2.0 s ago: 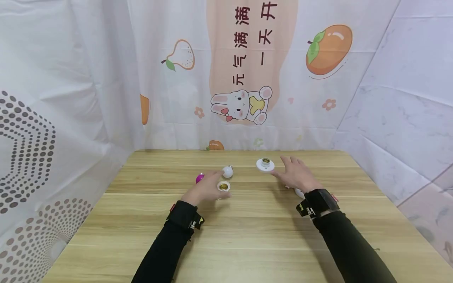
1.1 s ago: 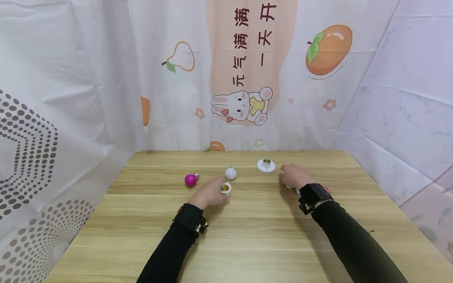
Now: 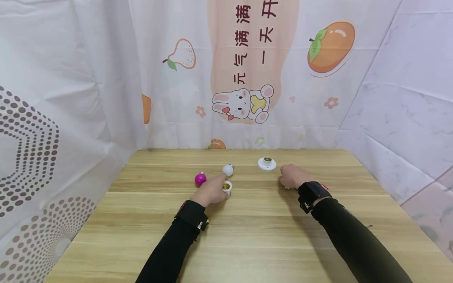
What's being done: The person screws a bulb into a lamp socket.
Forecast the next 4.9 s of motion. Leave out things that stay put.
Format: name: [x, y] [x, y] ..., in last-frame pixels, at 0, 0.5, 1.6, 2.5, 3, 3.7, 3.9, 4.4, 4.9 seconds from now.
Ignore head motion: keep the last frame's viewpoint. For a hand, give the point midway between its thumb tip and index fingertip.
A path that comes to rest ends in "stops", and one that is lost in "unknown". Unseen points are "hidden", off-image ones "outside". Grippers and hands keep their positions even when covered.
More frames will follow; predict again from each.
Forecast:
small white plug-in lamp socket: [226, 187] [225, 180] [227, 167] [226, 165] [227, 164] [230, 162] [233, 162] stops
red light bulb: hidden hidden [276, 171] [273, 162] [273, 157] [266, 156] [265, 156] [262, 159] [258, 161]
left hand: [232, 190] [231, 182] [234, 169] [233, 166] [235, 165] [238, 163] [241, 164] [245, 165] [245, 164]
right hand: [289, 180] [284, 179] [273, 171] [276, 160] [276, 156] [269, 156] [268, 156] [265, 158] [260, 160]

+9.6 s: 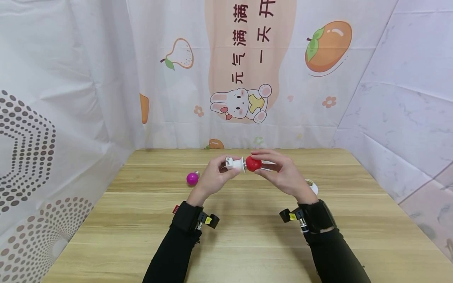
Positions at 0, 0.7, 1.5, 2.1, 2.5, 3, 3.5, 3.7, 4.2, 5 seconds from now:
right hand: [257, 167] [257, 165] [256, 161] [257, 162] [258, 162] [264, 157] [260, 165] [259, 167] [258, 167] [257, 163]

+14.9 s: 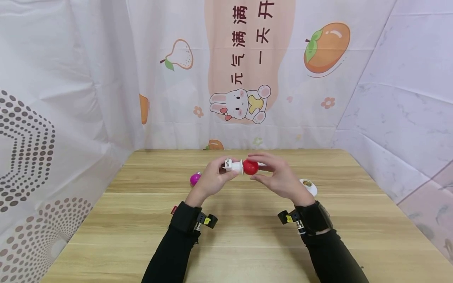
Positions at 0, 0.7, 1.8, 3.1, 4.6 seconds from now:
small white plug-in lamp socket: [234, 166] [235, 166] [236, 168] [238, 170] [246, 168]
red light bulb: [251, 167] [251, 168] [252, 168] [254, 169] [247, 157]

